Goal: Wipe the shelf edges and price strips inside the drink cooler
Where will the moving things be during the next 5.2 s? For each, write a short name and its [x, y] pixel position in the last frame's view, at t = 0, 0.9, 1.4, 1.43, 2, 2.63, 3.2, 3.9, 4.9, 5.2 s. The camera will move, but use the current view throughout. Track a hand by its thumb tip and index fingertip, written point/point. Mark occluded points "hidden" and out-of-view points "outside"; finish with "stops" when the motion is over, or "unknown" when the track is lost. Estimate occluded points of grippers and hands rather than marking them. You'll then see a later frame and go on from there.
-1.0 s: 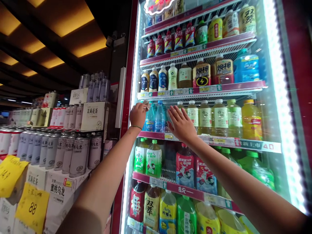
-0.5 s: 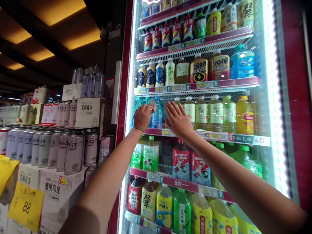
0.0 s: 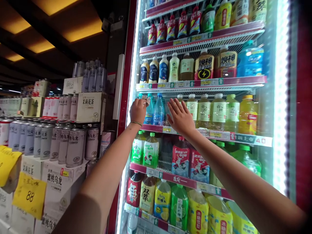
crumpled off-white wipe: [146, 101] [141, 106] [139, 106] [140, 105] [134, 110] [139, 116] [149, 110] [162, 112] [183, 117] [185, 114]
left hand: [147, 105]/[147, 104] [139, 108]/[141, 107] [137, 110]/[140, 109] [138, 109]/[141, 108] [133, 114]/[135, 112] [138, 119]/[141, 118] [145, 113]/[147, 112] [157, 114]/[159, 113] [178, 118]/[179, 119] [180, 116]/[181, 116]
right hand: [168, 115]/[167, 100] [168, 115]/[167, 100] [168, 115]/[167, 100] [168, 115]/[167, 100] [168, 115]/[167, 100] [168, 116]/[167, 100] [168, 115]/[167, 100] [188, 140]/[188, 126] [205, 151]/[197, 140] [204, 151]/[197, 142]

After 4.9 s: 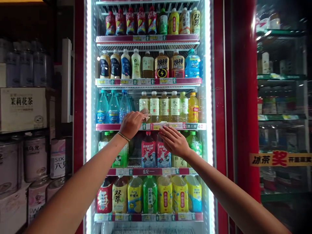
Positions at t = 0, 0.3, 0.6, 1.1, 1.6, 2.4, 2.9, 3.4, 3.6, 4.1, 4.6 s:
crumpled off-white wipe: [145, 114] [147, 111] [149, 110] [156, 112] [158, 112] [142, 121] [132, 113] [142, 109] [157, 116] [159, 108] [158, 117]
left hand: [140, 115]/[142, 115] [142, 113]/[143, 113] [145, 113]/[146, 112] [155, 116]/[156, 115] [154, 114]/[155, 114] [138, 123]/[140, 123] [131, 118]/[132, 119] [142, 113]/[143, 112] [155, 119]/[155, 119] [159, 112]/[159, 112] [152, 123]/[158, 119]
right hand: [164, 142]/[157, 134] [163, 142]/[157, 135] [163, 142]/[157, 135] [163, 142]/[156, 135] [163, 142]/[157, 136] [163, 142]/[158, 136] [163, 141]/[158, 136] [163, 142]/[157, 136] [164, 143]/[158, 138] [165, 143]/[162, 141] [165, 141]/[161, 139]

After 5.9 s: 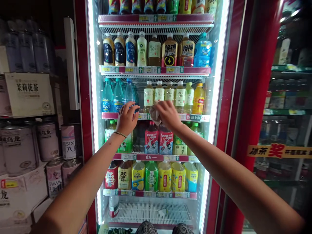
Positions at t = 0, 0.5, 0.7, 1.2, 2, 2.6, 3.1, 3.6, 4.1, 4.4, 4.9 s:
crumpled off-white wipe: [155, 114] [165, 112] [166, 112] [170, 106] [165, 112] [165, 114] [181, 99] [174, 114] [181, 107] [183, 108] [198, 105]
left hand: [137, 112]/[139, 108] [150, 113]/[152, 109] [151, 116]/[153, 110] [151, 117]/[154, 110] [154, 118]/[156, 109] [154, 118]/[156, 110] [154, 118]/[156, 110] [154, 119]/[158, 110] [159, 122]/[163, 112] [158, 121]/[163, 113] [174, 118]/[179, 112]
right hand: [161, 110]/[154, 105] [166, 117]/[162, 112] [168, 116]/[166, 109] [170, 113]/[163, 108] [171, 114]/[163, 111] [171, 115]/[161, 112] [180, 107]/[173, 101] [180, 117]/[170, 115] [184, 113]/[176, 106] [188, 113]/[181, 108] [197, 114]/[189, 108]

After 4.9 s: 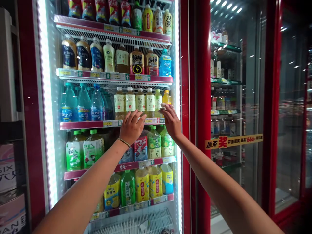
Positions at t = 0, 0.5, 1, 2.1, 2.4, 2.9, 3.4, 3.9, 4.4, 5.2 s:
crumpled off-white wipe: [162, 109] [165, 118] [175, 107] [176, 120] [178, 119] [170, 122] [180, 119] [170, 123] [177, 116] [161, 121]
left hand: [142, 123]/[146, 116] [150, 126]/[153, 117] [150, 127]/[153, 117] [150, 127]/[153, 118] stops
right hand: [162, 118]/[155, 112] [169, 123]/[161, 120] [175, 114]/[169, 108] [175, 128]/[171, 120] [175, 127]/[174, 119] [169, 126]/[169, 118] [175, 124]/[175, 116] [171, 127]/[169, 120] [173, 124]/[171, 118] [162, 127]/[158, 120]

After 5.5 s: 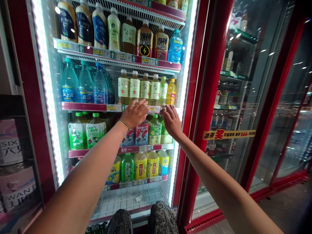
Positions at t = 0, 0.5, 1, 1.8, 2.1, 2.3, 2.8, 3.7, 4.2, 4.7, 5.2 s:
crumpled off-white wipe: [164, 109] [160, 108] [147, 116] [154, 109] [154, 106] [149, 108] [143, 110] [145, 114] [146, 111] [141, 105] [131, 109]
left hand: [146, 115]/[151, 109] [131, 112]/[135, 103] stops
right hand: [165, 116]/[160, 108] [162, 114]/[158, 105] [149, 123]/[144, 118] [155, 118]/[151, 109] [155, 116]/[150, 107] [151, 116]/[146, 108] [147, 117]/[141, 109] [147, 121]/[141, 114] [148, 118]/[141, 110] [144, 113]/[137, 106] [136, 116]/[128, 111]

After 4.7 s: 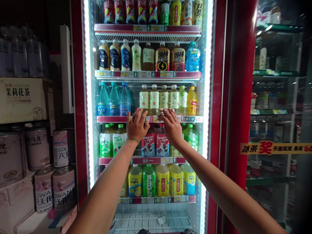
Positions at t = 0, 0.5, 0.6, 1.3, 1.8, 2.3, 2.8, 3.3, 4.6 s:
crumpled off-white wipe: [161, 115] [152, 120] [154, 121] [146, 120] [144, 123] [148, 117] [145, 115] [143, 124] [131, 123]
left hand: [146, 121]/[148, 111] [141, 123]/[146, 114] [139, 124]/[144, 115] [135, 124]/[139, 116] [133, 123]/[136, 115] [132, 123]/[136, 116] [132, 123]/[136, 116] [131, 123]/[135, 116] [123, 123]/[124, 117]
right hand: [165, 123]/[158, 117] [157, 126]/[149, 121] [158, 129]/[149, 124] [152, 127]/[144, 121] [149, 128]/[142, 124] [151, 124]/[144, 119] [152, 123]/[145, 118] [148, 130]/[140, 126] [136, 125]/[131, 115]

